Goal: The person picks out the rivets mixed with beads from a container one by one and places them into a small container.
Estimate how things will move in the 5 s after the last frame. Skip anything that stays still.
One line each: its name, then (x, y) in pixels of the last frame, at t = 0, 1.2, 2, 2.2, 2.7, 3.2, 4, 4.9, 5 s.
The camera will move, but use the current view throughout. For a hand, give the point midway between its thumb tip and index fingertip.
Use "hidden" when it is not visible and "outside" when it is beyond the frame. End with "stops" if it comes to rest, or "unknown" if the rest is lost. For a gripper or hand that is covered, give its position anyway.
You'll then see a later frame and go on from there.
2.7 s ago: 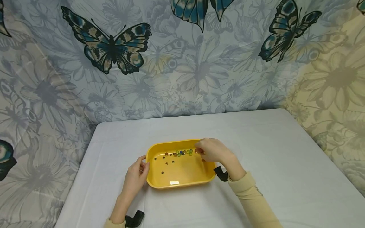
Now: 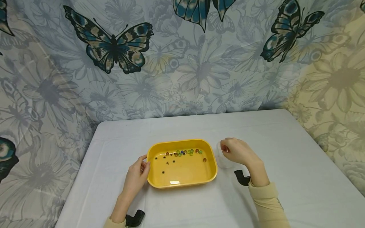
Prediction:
right hand: (230, 153) (230, 151) (228, 150) (228, 149) (226, 148) (222, 147) (214, 147) (205, 150) (204, 150)

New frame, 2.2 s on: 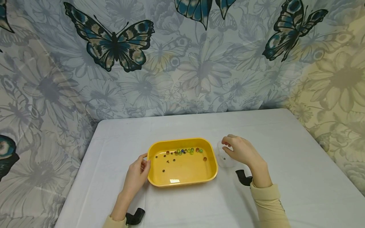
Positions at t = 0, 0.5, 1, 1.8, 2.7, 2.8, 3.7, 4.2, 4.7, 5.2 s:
right hand: (228, 148) (227, 147) (223, 146) (215, 147) (206, 149) (205, 149) (199, 151) (195, 151) (193, 152) (190, 153)

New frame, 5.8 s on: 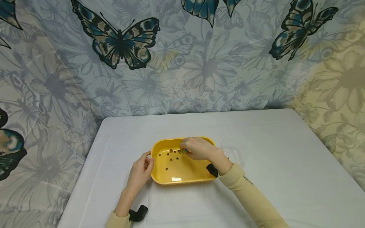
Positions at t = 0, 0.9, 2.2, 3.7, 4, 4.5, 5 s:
right hand: (189, 153) (182, 157) (175, 162) (170, 168) stops

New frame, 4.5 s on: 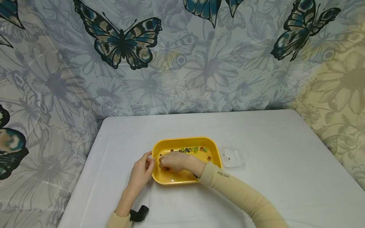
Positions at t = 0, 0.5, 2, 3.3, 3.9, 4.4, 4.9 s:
right hand: (170, 170) (171, 171) (173, 169) (176, 166) (181, 163) (183, 161) (185, 159)

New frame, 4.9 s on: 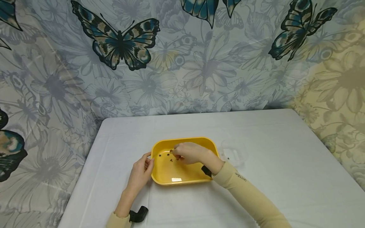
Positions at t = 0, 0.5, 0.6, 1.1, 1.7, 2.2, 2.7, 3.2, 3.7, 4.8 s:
right hand: (184, 159) (188, 157) (188, 156) (193, 154) (198, 152) (203, 151) (207, 151) (211, 151) (217, 150) (229, 151)

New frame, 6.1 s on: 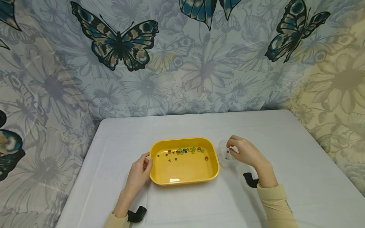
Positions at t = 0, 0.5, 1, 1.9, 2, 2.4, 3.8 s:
right hand: (234, 150) (233, 149) (228, 147) (221, 146) (219, 146) (216, 146) (202, 147)

